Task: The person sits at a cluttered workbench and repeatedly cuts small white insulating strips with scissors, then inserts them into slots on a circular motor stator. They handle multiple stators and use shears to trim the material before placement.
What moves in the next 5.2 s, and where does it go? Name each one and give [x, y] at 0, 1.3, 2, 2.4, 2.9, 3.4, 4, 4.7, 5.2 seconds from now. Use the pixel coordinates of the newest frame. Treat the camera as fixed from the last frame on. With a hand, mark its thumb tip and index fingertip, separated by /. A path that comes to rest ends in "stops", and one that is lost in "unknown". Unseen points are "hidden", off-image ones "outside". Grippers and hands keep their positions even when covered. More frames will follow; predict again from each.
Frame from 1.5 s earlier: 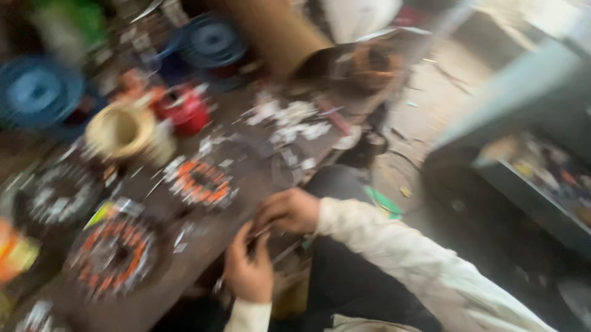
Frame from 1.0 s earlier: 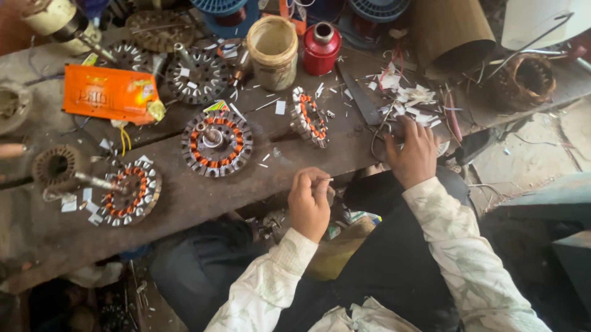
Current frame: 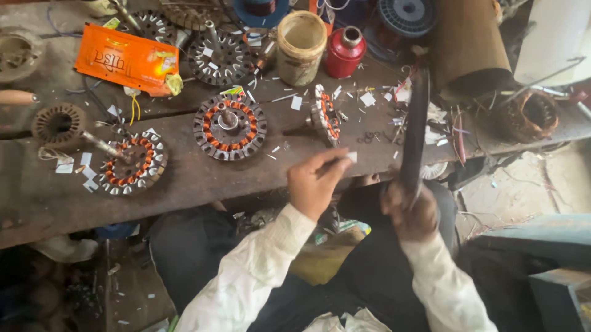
large metal scissors: [413, 152] [352, 192] [351, 191] [349, 194] [357, 193] [388, 132] [373, 100] stops
small white insulating strip: [351, 157] [333, 157] [335, 156] [332, 157] [330, 152] [323, 150] [324, 144] [332, 166] [341, 172]
left hand: [344, 162]/[343, 150] [331, 163]/[329, 150] [332, 163]/[330, 151] [329, 161]/[326, 151] [326, 158]/[324, 148] [322, 155]/[316, 151] [317, 148]/[315, 141] [323, 169]/[327, 161] [334, 173]/[337, 166]
right hand: [434, 198]/[393, 171] [348, 236]/[345, 207] [348, 238]/[342, 205] [345, 238]/[340, 205] [349, 230]/[349, 203] [386, 162]/[400, 145] [326, 149]/[327, 135] [331, 170]/[340, 153] [342, 171]/[351, 157]

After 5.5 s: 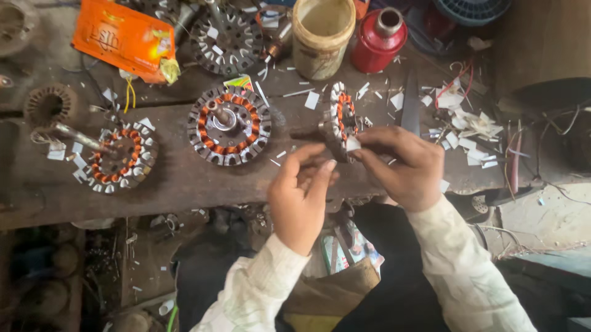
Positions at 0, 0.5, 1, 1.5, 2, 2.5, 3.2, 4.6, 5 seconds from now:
left hand: [333, 169]/[324, 152] [338, 158]/[328, 147] [339, 165]/[332, 154] [339, 159]/[335, 148] [333, 146]/[335, 139] [330, 141]/[334, 137] [333, 148]/[333, 138] [346, 145]/[315, 125] [341, 144]/[325, 128]
right hand: [359, 153]/[365, 136] [354, 156]/[352, 145] [355, 164]/[349, 142] [355, 155]/[354, 144] [348, 160]/[353, 138] [345, 157]/[352, 135] [347, 155]/[354, 137] [479, 161]/[484, 158] [479, 154]/[482, 150]

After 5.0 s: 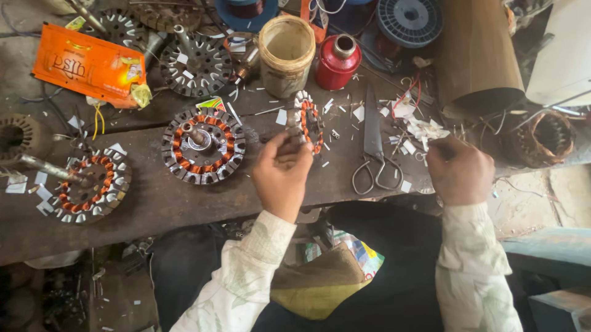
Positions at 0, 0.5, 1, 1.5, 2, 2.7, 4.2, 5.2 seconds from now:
large metal scissors: [373, 143] [373, 143] [373, 143] [373, 143] [373, 143] [391, 146] [342, 209] [390, 154]
small white insulating strip: hidden hidden hidden hidden [342, 187] [325, 175] [315, 179] [328, 177]
left hand: [308, 146]/[292, 132] [309, 143]/[288, 133] [307, 145]/[289, 133] [291, 142]/[273, 127] [340, 197]/[335, 184] [322, 180]/[323, 167] [313, 186]/[312, 172] [321, 183]/[318, 177]
right hand: [433, 146]/[436, 142] [424, 152]/[430, 149] [414, 152]/[425, 156] [442, 145]/[448, 149] [356, 191]/[350, 177] [385, 180]/[408, 150] [345, 272]/[344, 224] [394, 185]/[400, 167]

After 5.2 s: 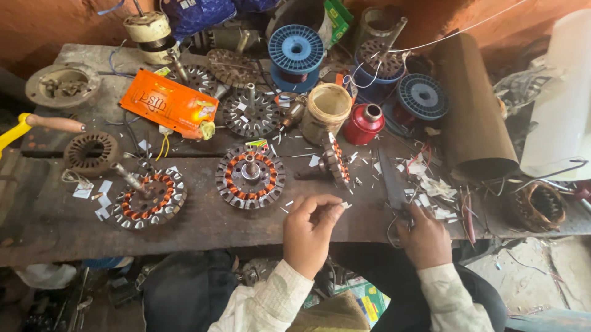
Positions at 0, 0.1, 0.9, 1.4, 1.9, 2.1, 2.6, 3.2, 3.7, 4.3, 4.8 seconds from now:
copper-wound motor stator: [336, 161] [336, 161] [336, 161] [336, 161] [334, 150] [340, 166] [335, 190] [329, 201] [326, 201] stops
small white insulating strip: [345, 205] [345, 208] [340, 228] [345, 225] [361, 200] [361, 199] [338, 209] [334, 212] [331, 215] [329, 212] hidden
left hand: [340, 209]/[337, 204] [340, 210]/[338, 206] [334, 227]/[335, 220] [339, 227]/[339, 219] [337, 160]/[317, 148] [337, 188]/[321, 173] [330, 220]/[316, 211] [338, 232]/[322, 222] [336, 229]/[321, 219] [321, 216]/[322, 209] [322, 222]/[324, 212]
right hand: [399, 222]/[404, 206] [396, 220]/[402, 205] [347, 237]/[347, 215] [350, 231]/[351, 216] [367, 209]/[370, 197] [366, 207]/[369, 196] [346, 215]/[348, 205] [339, 224]/[336, 214] [338, 216]/[336, 204] [341, 214]/[337, 203] [339, 217]/[339, 213]

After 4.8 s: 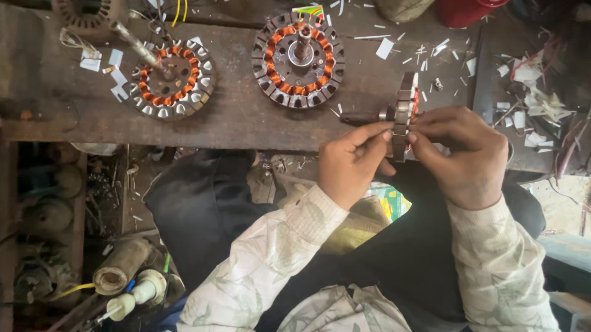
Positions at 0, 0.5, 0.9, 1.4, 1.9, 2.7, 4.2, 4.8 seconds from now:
copper-wound motor stator: [405, 116] [404, 114] [404, 108] [407, 105] [408, 103] [390, 106] [393, 106] [400, 101]
small white insulating strip: hidden hidden hidden hidden hidden hidden [432, 131] [452, 117]
left hand: [387, 139]/[394, 125] [384, 135]/[389, 123] [383, 124]/[387, 120] [388, 134]/[392, 119] [390, 133]/[387, 122] [387, 129]/[370, 109] [391, 136]/[376, 114] [402, 131]/[393, 97]
right hand: [416, 138]/[417, 132] [413, 137]/[418, 129] [399, 143]/[411, 130] [400, 141]/[416, 125] [400, 139]/[421, 112] [538, 110]/[545, 105] [435, 133]/[437, 126] [455, 131]/[461, 119]

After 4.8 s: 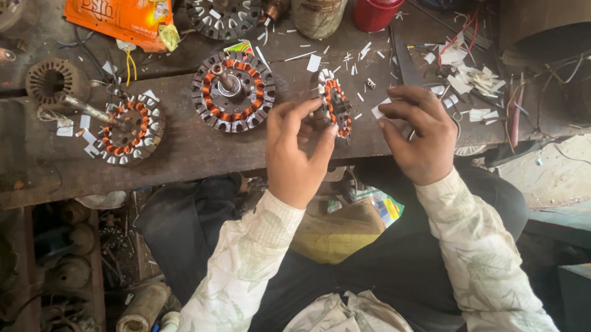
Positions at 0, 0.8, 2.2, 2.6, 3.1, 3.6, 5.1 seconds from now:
large metal scissors: [409, 76] [416, 98] [472, 116] [361, 177] [362, 173] [363, 173] [411, 72]
small white insulating strip: [380, 110] [351, 136] [365, 148] [337, 123] [332, 128] [331, 129] [330, 122]
left hand: [334, 130]/[317, 101] [344, 140]/[341, 134] [355, 152]/[355, 140] [328, 135]/[326, 116] [325, 138]/[321, 121] [326, 139]/[322, 123] [323, 128]/[321, 116]
right hand: [386, 122]/[386, 110] [426, 111]/[433, 98] [480, 184]/[446, 132] [378, 250]/[351, 182] [357, 224]/[351, 179] [354, 217]/[352, 177] [359, 133]/[362, 102]

